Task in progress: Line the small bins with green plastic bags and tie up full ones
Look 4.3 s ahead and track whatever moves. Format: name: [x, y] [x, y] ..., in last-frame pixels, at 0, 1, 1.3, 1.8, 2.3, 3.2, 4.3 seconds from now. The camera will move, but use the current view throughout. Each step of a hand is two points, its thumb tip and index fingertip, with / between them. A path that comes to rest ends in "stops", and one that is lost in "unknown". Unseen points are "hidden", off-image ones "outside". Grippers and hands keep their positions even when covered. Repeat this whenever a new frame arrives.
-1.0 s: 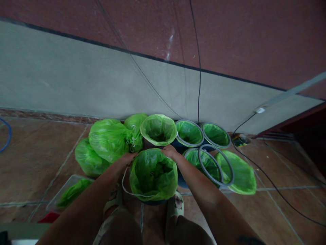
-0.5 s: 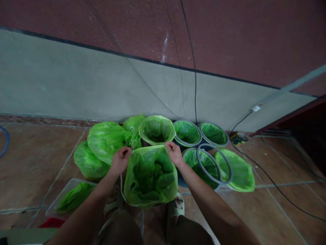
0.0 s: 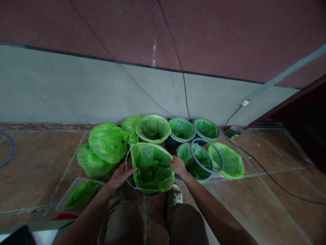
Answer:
green drawstring trash bag: [152, 168] [153, 164] [153, 163] [152, 164] [147, 169] [155, 177] [152, 173]
left hand: [137, 169]/[135, 166] [137, 169]/[137, 165] [140, 167]/[139, 161] [140, 167]/[140, 161] [137, 166]/[137, 162] [158, 153]/[156, 157] [157, 160]/[160, 161]
right hand: [169, 162]/[170, 160] [175, 154]/[172, 153] [170, 154]/[169, 152] [162, 154]/[161, 157] [140, 159]/[145, 160] [159, 154]/[158, 159] [165, 155]/[161, 156]

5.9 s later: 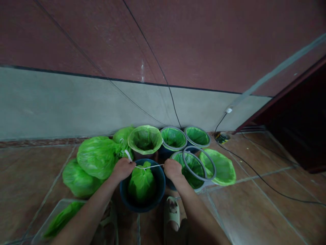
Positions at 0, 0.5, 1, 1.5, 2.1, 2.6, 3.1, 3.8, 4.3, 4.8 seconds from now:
green drawstring trash bag: [142, 183] [140, 185] [142, 187] [141, 187] [142, 188] [142, 188] [143, 188] [143, 190] [144, 179] [141, 188]
right hand: [164, 165]/[165, 167] [149, 163]/[151, 170] [148, 161]/[146, 167] [151, 167]/[149, 169] [151, 170]/[150, 172] [146, 164]/[144, 168] [151, 164]/[148, 166] [149, 180]/[147, 179] [151, 155]/[149, 151] [144, 172]/[143, 171]

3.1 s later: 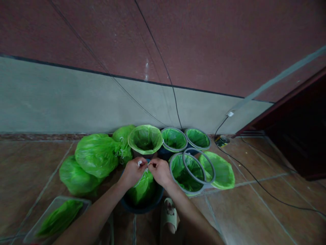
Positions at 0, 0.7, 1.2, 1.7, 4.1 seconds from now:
green drawstring trash bag: [142, 188] [141, 189] [144, 178] [139, 188] [99, 137]
left hand: [146, 164]/[147, 165] [139, 190]/[141, 167] unknown
right hand: [151, 164]/[148, 166] [148, 180]/[146, 179] [152, 155]/[150, 150] [144, 172]/[142, 170] [111, 178]/[114, 181]

